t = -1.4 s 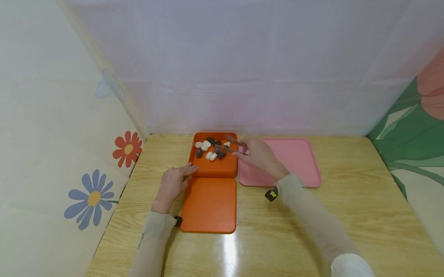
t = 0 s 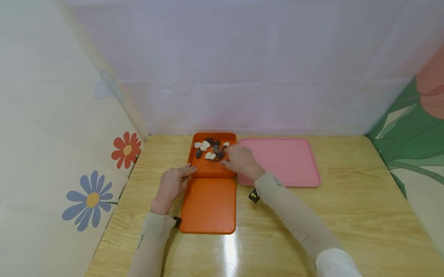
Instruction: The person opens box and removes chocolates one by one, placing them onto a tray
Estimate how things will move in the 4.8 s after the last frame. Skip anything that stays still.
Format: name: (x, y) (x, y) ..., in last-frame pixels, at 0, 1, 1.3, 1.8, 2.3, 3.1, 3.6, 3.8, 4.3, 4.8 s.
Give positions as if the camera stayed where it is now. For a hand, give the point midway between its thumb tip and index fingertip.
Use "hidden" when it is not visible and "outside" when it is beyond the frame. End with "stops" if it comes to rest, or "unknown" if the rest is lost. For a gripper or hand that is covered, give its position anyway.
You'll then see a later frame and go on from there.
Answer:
small metal tongs: (219, 157) (216, 160) (217, 161) (218, 163) (218, 163) (219, 157) (222, 150) (227, 146) (236, 143) (241, 141)
white oval chocolate: (212, 156) (213, 159) (212, 161) (214, 162) (213, 162) (213, 155) (215, 148) (219, 144) (226, 140) (232, 137)
right hand: (216, 162) (213, 164) (214, 165) (215, 166) (216, 165) (216, 158) (218, 152) (221, 149) (227, 144) (232, 141)

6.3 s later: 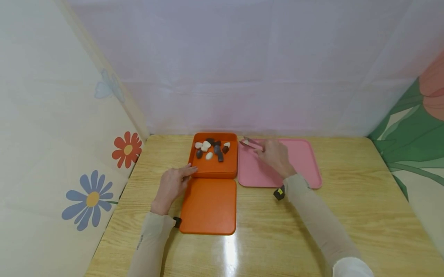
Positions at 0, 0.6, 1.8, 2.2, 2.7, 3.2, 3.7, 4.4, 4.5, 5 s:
small metal tongs: (253, 145) (252, 146) (254, 148) (254, 144) (250, 143) (243, 144) (239, 147) (237, 149) (237, 149) (232, 152)
right hand: (247, 147) (247, 151) (250, 151) (249, 148) (241, 144) (236, 147) (235, 154) (230, 154) (229, 154) (228, 158)

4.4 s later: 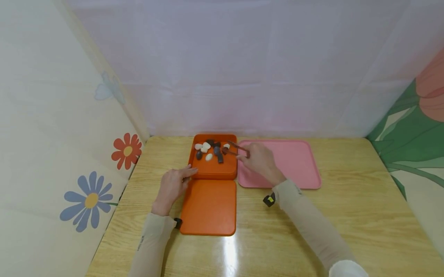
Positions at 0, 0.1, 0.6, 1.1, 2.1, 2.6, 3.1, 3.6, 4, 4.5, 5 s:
small metal tongs: (237, 150) (237, 150) (232, 153) (229, 157) (225, 159) (224, 160) (225, 162) (225, 164) (224, 164) (225, 161) (227, 157)
right hand: (230, 155) (229, 155) (228, 159) (224, 160) (225, 167) (225, 167) (224, 167) (224, 169) (223, 169) (225, 167) (227, 164)

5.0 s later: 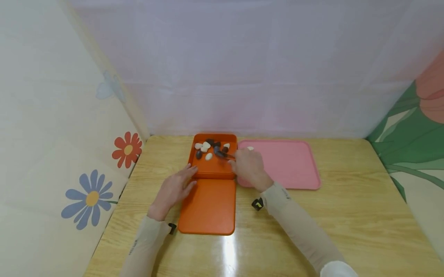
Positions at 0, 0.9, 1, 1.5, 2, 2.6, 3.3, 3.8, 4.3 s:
small metal tongs: (227, 157) (240, 150) (242, 149) (255, 145) (261, 145) (266, 146) (269, 149) stops
dark rectangular chocolate: (221, 155) (233, 146) (235, 145) (246, 141) (252, 141) (257, 142) (262, 144) (263, 147) (262, 148)
right hand: (226, 164) (236, 157) (238, 155) (246, 149) (253, 149) (259, 152) (262, 153) (264, 156) (263, 157)

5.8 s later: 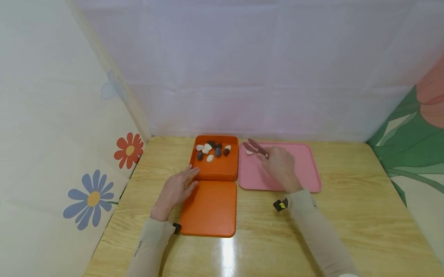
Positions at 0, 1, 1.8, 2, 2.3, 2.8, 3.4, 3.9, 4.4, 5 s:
small metal tongs: (256, 148) (241, 150) (230, 154) (228, 155) (225, 157) (220, 158) (218, 158) stops
right hand: (249, 153) (236, 157) (226, 159) (224, 160) (221, 161) (218, 161) (217, 164) stops

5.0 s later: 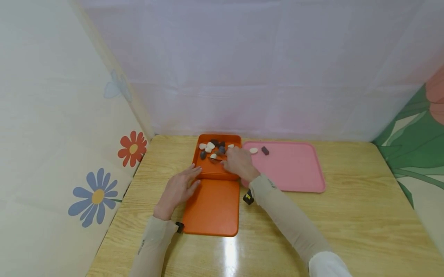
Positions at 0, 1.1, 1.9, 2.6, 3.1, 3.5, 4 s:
small metal tongs: (219, 158) (221, 159) (228, 159) (235, 159) (240, 159) (246, 161) (250, 160)
white oval chocolate: (214, 155) (215, 156) (220, 155) (225, 155) (229, 155) (234, 155) (238, 153)
right hand: (218, 164) (222, 166) (225, 165) (230, 164) (237, 167) (241, 169) (244, 168)

